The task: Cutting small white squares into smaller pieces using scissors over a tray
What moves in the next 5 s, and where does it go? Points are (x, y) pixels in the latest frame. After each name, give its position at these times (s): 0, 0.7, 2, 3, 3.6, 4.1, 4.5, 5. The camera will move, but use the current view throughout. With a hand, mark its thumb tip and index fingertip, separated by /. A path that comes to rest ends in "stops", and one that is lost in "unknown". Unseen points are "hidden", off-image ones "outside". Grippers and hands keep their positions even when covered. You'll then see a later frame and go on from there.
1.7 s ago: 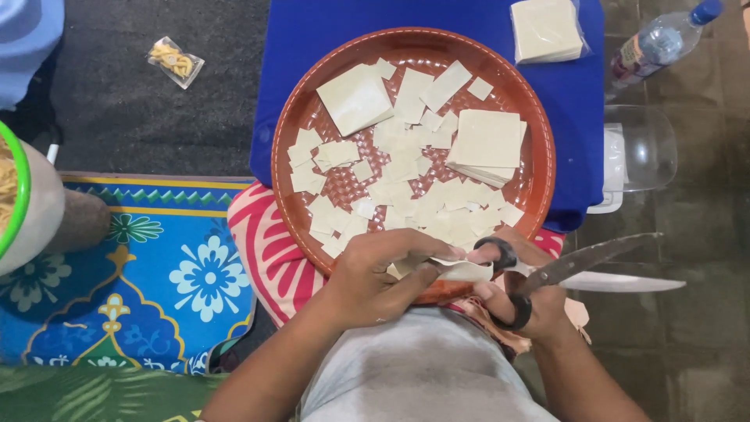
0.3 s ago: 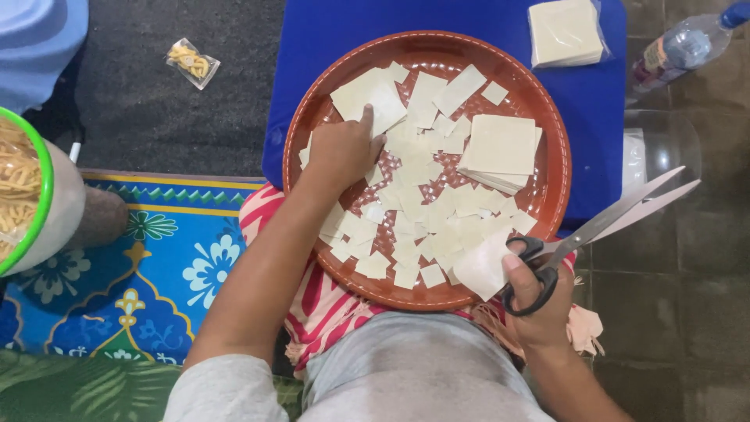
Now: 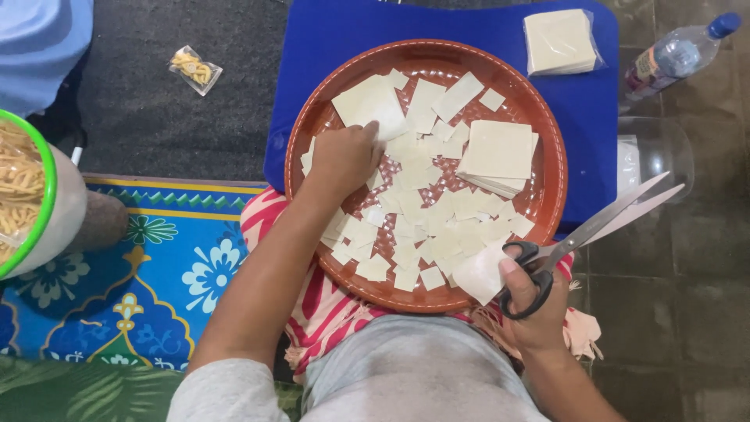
black-handled scissors: (565, 247) (559, 180) (559, 260) (519, 234) (554, 239) (561, 243) (552, 240) (599, 236)
white square dough sheet: (480, 273) (463, 224) (456, 265) (432, 255) (453, 268) (453, 269) (450, 272) (475, 259)
white square dough sheet: (370, 108) (459, 223) hidden hidden hidden hidden hidden hidden
left hand: (378, 148)/(376, 125) (442, 219)/(444, 209) (456, 275)/(460, 261) (389, 221)/(401, 219) (445, 272)/(448, 249) (453, 281)/(455, 256) (453, 280)/(457, 254) (434, 266)/(427, 252)
right hand: (504, 264)/(510, 257) (501, 215)/(506, 209) (468, 282)/(471, 263) (464, 264)/(474, 247) (491, 263)/(501, 252) (491, 268)/(501, 253) (486, 271)/(493, 257) (520, 254)/(531, 244)

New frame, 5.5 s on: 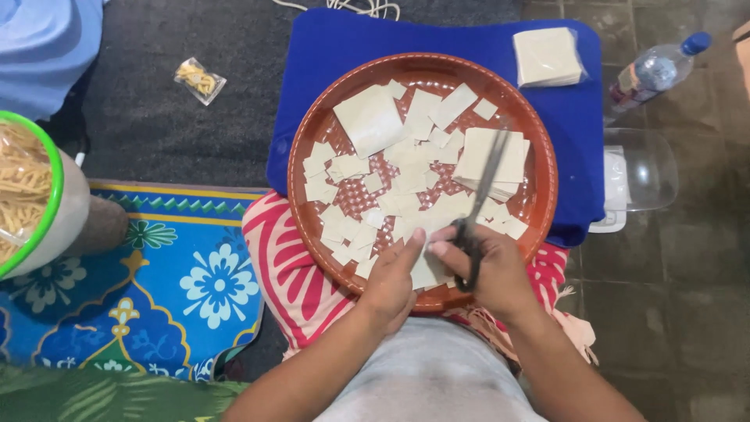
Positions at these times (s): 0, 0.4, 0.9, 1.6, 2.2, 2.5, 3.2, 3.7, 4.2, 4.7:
black-handled scissors: (477, 211) (497, 236) (434, 293) (450, 280) (451, 279) (429, 263) (436, 269) (449, 290) (472, 293) (474, 298)
white square dough sheet: (427, 258) (409, 229) (399, 215) (396, 209) (391, 209) (388, 211) (391, 213) (383, 185) (401, 213) (380, 247)
left hand: (418, 231)/(435, 232) (378, 218)/(410, 210) (356, 208)/(400, 185) (355, 211)/(397, 198) (345, 203)/(395, 187) (349, 210)/(389, 190) (371, 212)/(398, 203) (363, 186)/(389, 169) (399, 221)/(409, 198) (377, 224)/(374, 225)
right hand: (435, 249)/(442, 237) (449, 277)/(446, 256) (428, 338)/(431, 323) (439, 327)/(440, 322) (440, 322)/(440, 321) (423, 299)/(447, 304) (426, 302)/(438, 298) (443, 337)/(441, 324) (458, 339)/(451, 319) (447, 340)/(443, 317)

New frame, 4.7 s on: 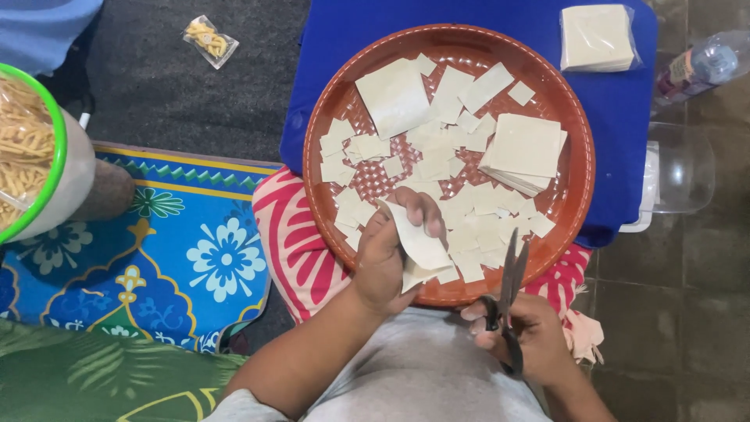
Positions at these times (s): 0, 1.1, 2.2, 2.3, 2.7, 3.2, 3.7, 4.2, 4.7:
black-handled scissors: (507, 300) (472, 291) (468, 291) (473, 292) (479, 293) (483, 290) stops
white square dough sheet: (418, 244) (461, 174) (468, 174) (473, 176) (484, 187) (483, 184) (481, 183) (481, 184) (486, 193)
left hand: (416, 217)/(414, 220) (412, 171)/(453, 163) (420, 174)/(451, 165) (424, 178)/(455, 166) (439, 191)/(467, 184) (436, 191)/(466, 179) (428, 184)/(466, 177) (428, 183)/(468, 176) (438, 194)/(473, 192)
right hand: (474, 342)/(470, 316) (459, 346)/(454, 329) (454, 346)/(452, 329) (457, 343)/(453, 327) (460, 336)/(456, 322) (466, 335)/(459, 321) stops

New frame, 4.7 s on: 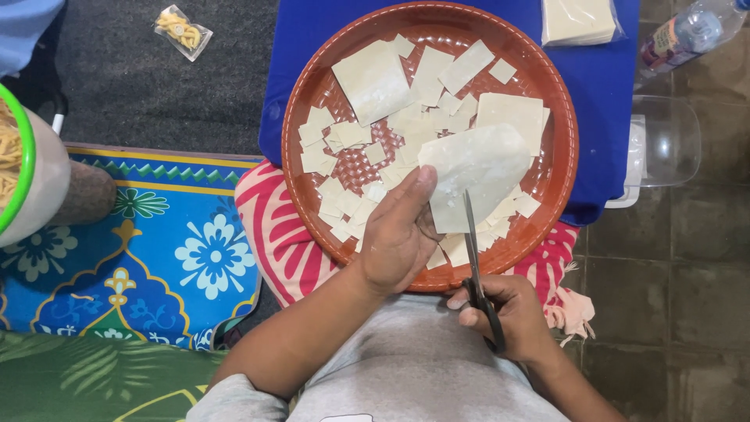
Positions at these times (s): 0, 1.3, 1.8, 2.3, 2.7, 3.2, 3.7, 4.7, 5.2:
black-handled scissors: (475, 268) (481, 263) (483, 260) (486, 257) (486, 258) (486, 257) (472, 257) (489, 263) (471, 273)
white square dough sheet: (472, 175) (484, 193) (485, 198) (488, 202) (486, 204) (488, 212) (472, 208) (421, 181) (401, 164)
left hand: (423, 177)/(458, 174) (437, 192)/(469, 190) (439, 195)/(471, 199) (444, 202)/(473, 208) (444, 202)/(464, 215) (448, 210)/(459, 232) (430, 210)/(444, 222) (373, 175)/(421, 162) (360, 166)/(392, 152)
right hand: (458, 318)/(455, 308) (461, 313)/(460, 302) (463, 310)/(461, 302) (465, 308)/(465, 301) (464, 308)/(464, 300) (464, 304)/(465, 302) (456, 299)/(464, 304) (474, 312)/(466, 299) (461, 326)/(464, 317)

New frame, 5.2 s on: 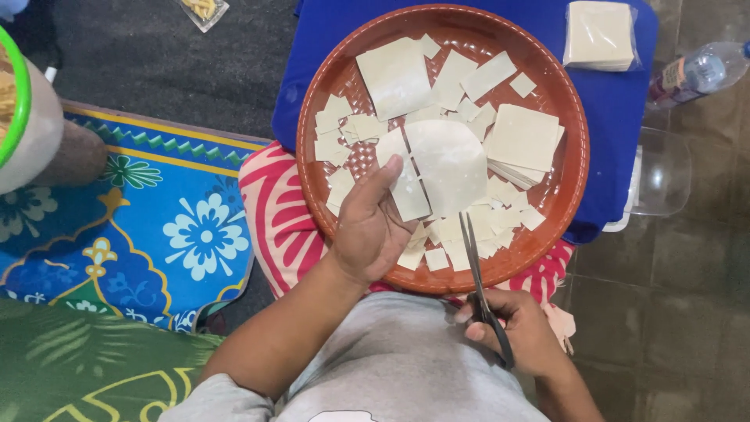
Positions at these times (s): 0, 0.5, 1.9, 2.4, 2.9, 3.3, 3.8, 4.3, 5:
white square dough sheet: (434, 166) (444, 182) (452, 191) (453, 191) (456, 188) (455, 188) (456, 187) (461, 198) (461, 199)
left hand: (392, 163)/(426, 153) (416, 186)/(437, 163) (446, 213)/(450, 189) (449, 215)/(452, 191) (449, 213)/(454, 185) (449, 215)/(454, 187) (450, 215)/(456, 186) (455, 225)/(461, 204) (454, 223)/(460, 208)

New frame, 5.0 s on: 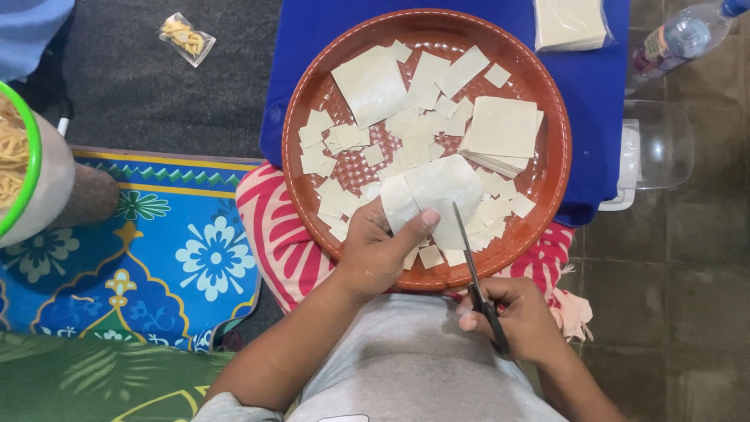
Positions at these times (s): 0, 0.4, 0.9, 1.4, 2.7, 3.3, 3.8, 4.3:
black-handled scissors: (473, 275) (475, 276) (477, 276) (482, 279) (478, 270) (531, 231) (529, 238) (502, 220)
white square dough sheet: (434, 197) (438, 202) (442, 208) (446, 221) (451, 230) (400, 201) (425, 235) (457, 259)
left hand: (428, 222)/(435, 205) (429, 220)/(439, 214) (432, 228)/(440, 225) (438, 236)/(445, 237) (440, 243)/(457, 210) (397, 175)/(410, 172) (429, 213)/(454, 204) (487, 215)/(489, 207)
right hand: (458, 326)/(467, 317) (462, 328)/(464, 311) (461, 329)/(465, 313) (467, 329)/(464, 311) (465, 320)/(464, 309) (505, 267)/(498, 274) (512, 278)/(511, 273) (474, 257)/(486, 248)

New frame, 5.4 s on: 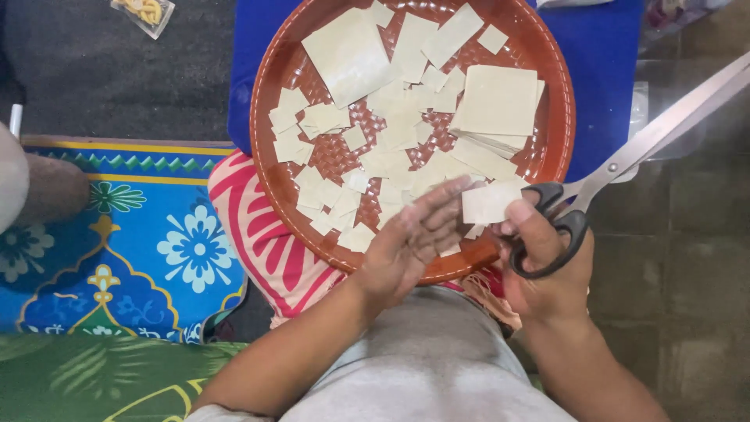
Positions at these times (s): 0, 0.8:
black-handled scissors: (607, 173) (604, 194)
white square dough sheet: (491, 203) (461, 214)
left hand: (413, 200)/(471, 180) (449, 228)/(450, 214)
right hand: (521, 205)/(513, 215) (506, 215)/(505, 218)

